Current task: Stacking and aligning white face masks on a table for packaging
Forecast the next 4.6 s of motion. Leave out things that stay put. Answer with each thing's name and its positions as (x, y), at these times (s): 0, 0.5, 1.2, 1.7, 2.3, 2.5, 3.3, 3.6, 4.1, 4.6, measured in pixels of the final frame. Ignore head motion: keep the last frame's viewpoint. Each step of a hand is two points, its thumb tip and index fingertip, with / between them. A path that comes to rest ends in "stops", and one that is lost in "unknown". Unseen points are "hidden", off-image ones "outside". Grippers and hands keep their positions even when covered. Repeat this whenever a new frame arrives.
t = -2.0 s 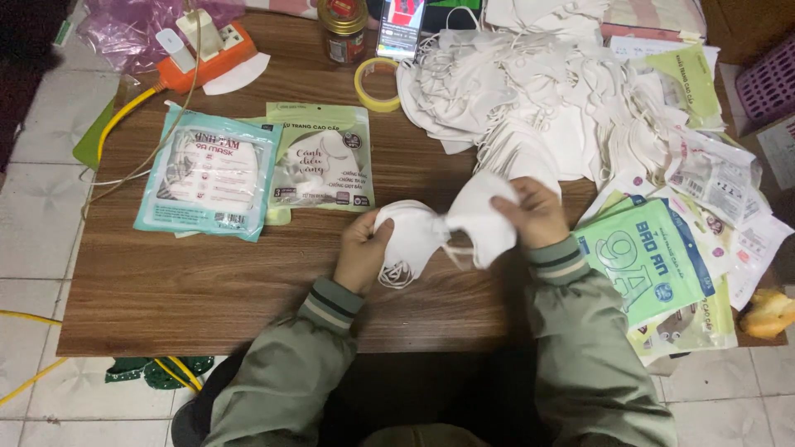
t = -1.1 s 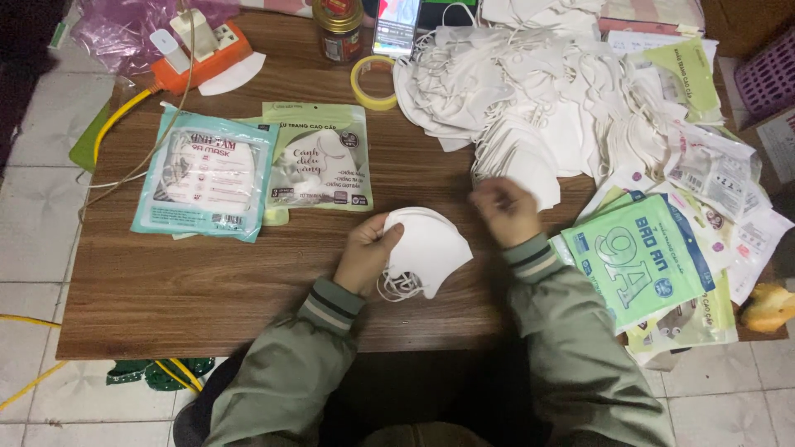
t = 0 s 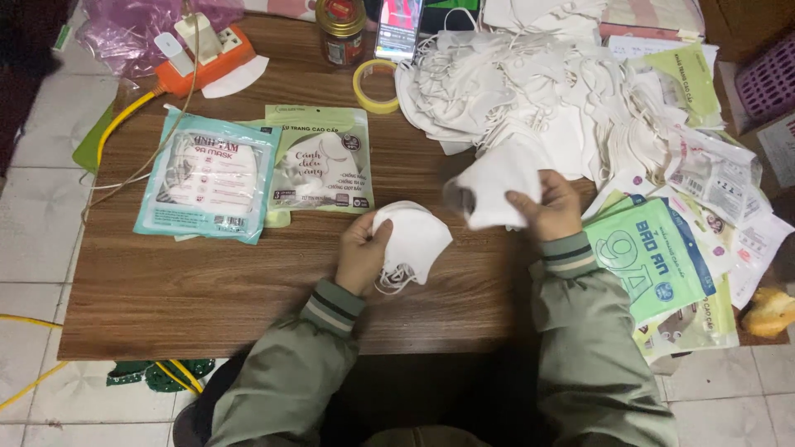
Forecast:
white face mask: (499, 186) (432, 253) (424, 249) hidden hidden hidden hidden hidden hidden hidden
white face mask: hidden hidden hidden hidden (516, 182) (511, 188) (450, 248) (441, 259) (426, 254) (459, 243)
left hand: (388, 220)/(391, 213) (402, 221)/(405, 213) (396, 221)/(398, 200) (407, 235)/(414, 220) (407, 236)/(411, 221) (407, 234)/(411, 220) (412, 226)/(423, 229) (398, 214)/(423, 233) (403, 224)/(415, 227) (392, 218)/(407, 222)
right hand: (504, 194)/(521, 182) (437, 239)/(444, 238) (429, 234)/(439, 229) (506, 186)/(509, 176) (512, 198)/(546, 170) (526, 191)/(539, 178) (460, 223)/(465, 208) (447, 230)/(449, 219) (439, 224)/(446, 221) (470, 211)/(476, 210)

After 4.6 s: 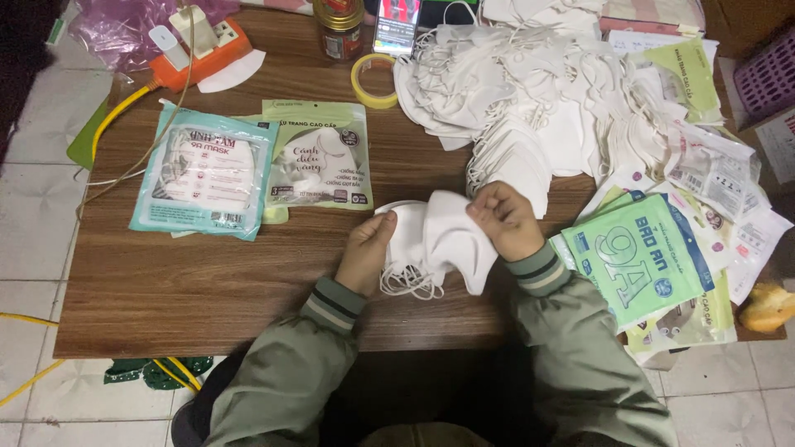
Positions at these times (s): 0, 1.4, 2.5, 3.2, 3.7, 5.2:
stack of white face masks: (405, 242) (423, 248) (403, 241) (399, 228) (412, 245) (423, 248)
white face mask: hidden (512, 178) (457, 232) (487, 216) (437, 250) hidden
left hand: (390, 214)/(405, 218) (405, 234)/(418, 226) (404, 220)/(409, 216) (376, 206)/(386, 208) (405, 217)/(415, 221) (409, 226)/(415, 226)
right hand: (468, 207)/(475, 205) (514, 194)/(533, 171) (471, 198)/(471, 193) (489, 197)/(498, 187) (443, 221)/(445, 218) (518, 184)/(531, 174)

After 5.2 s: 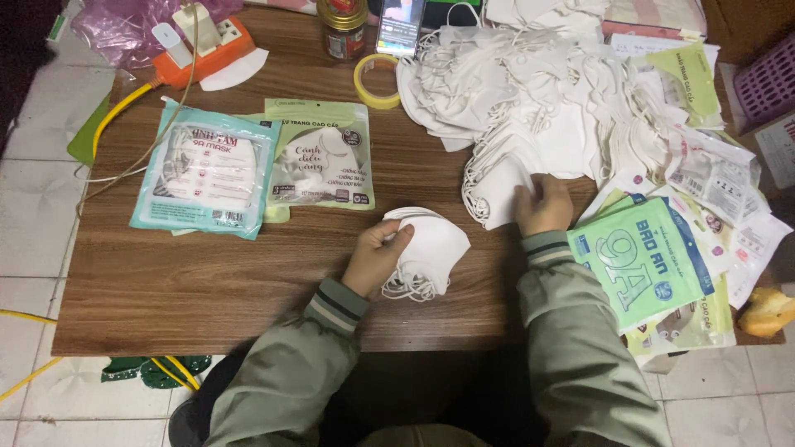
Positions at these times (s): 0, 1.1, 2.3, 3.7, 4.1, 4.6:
white face mask: (502, 189) (440, 253) (427, 261) (422, 265) (421, 259) (436, 264)
right hand: (521, 186)/(534, 177) (450, 226)/(448, 210) (424, 238)/(425, 228) (425, 245)/(424, 225) (432, 234)/(434, 227) (434, 240)/(437, 222)

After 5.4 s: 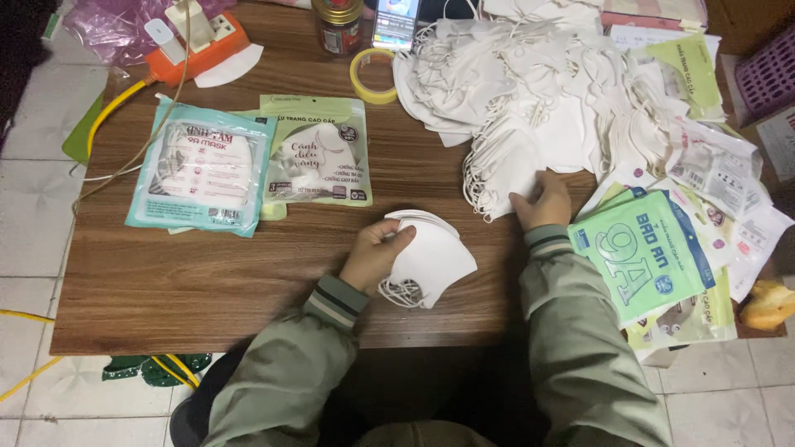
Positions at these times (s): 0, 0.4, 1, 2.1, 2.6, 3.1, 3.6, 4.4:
stack of white face masks: (429, 256) (422, 253) (403, 242) (407, 245) (409, 238) (405, 232) (396, 222) (420, 298)
white face mask: (512, 176) (500, 176) (452, 219) (438, 221) (410, 220) (403, 214) hidden hidden
small bundle of white face masks: hidden hidden hidden hidden hidden (424, 256) (484, 188) (485, 184)
left hand: (417, 228)/(415, 232) (410, 230)/(408, 232) (392, 210)/(400, 211) (385, 204)/(398, 202) (387, 205)/(392, 204) (377, 198)/(380, 195) (374, 200)/(373, 189) (420, 267)/(438, 266)
right hand: (513, 193)/(537, 174) (518, 184)/(532, 181) (465, 205)/(469, 180) (460, 198)/(460, 193) (458, 198)/(464, 190) (422, 241)/(432, 222) (506, 188)/(531, 162) (432, 231)/(421, 219)

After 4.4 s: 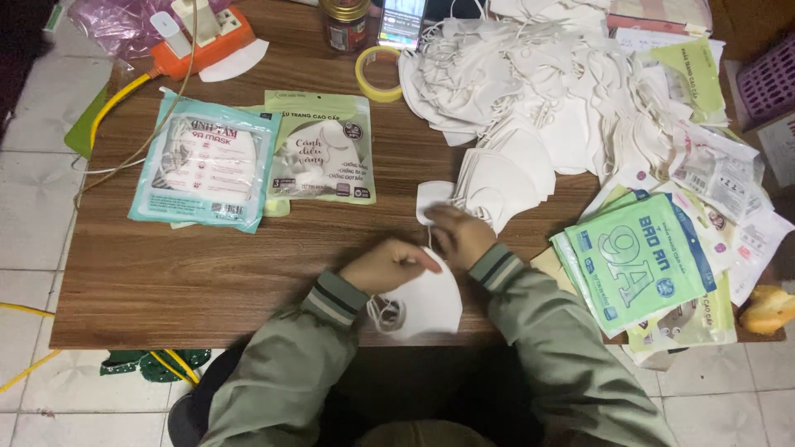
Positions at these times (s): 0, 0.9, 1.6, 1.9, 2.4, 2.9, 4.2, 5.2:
stack of white face masks: (422, 298) (421, 328) (395, 228) (415, 252) (419, 259) (427, 256) (418, 249) (427, 251)
white face mask: (435, 202) (418, 242) (485, 207) (437, 248) (428, 258) hidden hidden hidden
white face mask: hidden hidden hidden hidden hidden (491, 190) (439, 245) (434, 249)
left hand: (423, 267)/(441, 266) (432, 288)/(442, 292) (391, 202)/(391, 198) (415, 215)/(420, 218) (424, 228)/(422, 227) (419, 225)/(419, 227) (409, 211)/(420, 215) (414, 219)/(420, 222)
right hand: (434, 231)/(424, 219) (424, 258)/(408, 227) (476, 192)/(494, 174) (423, 241)/(432, 223) (410, 256)/(425, 220) (499, 194)/(513, 174) (449, 220)/(455, 211) (487, 200)/(504, 185)

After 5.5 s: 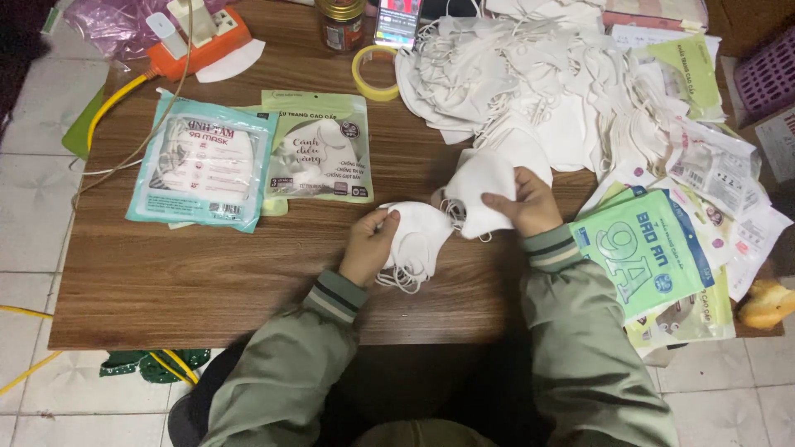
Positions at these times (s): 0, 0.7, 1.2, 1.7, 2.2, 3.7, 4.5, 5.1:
stack of white face masks: (414, 240) (418, 250) (428, 252) (423, 254) (418, 242) (419, 242) (409, 240) (415, 243)
white face mask: (482, 195) (436, 250) hidden hidden hidden hidden hidden hidden
white face mask: hidden hidden (486, 187) (486, 187) (489, 186) (422, 237) hidden hidden
white face mask: hidden hidden hidden hidden hidden (484, 185) (452, 230) (421, 240)
left hand: (398, 212)/(406, 215) (414, 220)/(420, 223) (416, 222)/(422, 226) (409, 224)/(409, 221) (394, 213)/(404, 213) (402, 212)/(407, 206) (395, 209)/(401, 206) (412, 214)/(413, 209)
right hand: (480, 198)/(498, 183) (432, 243)/(436, 236) (485, 193)/(508, 170) (492, 197)/(511, 180) (493, 189)/(503, 184) (489, 199)/(507, 174) (451, 221)/(449, 202) (434, 236)/(429, 217)

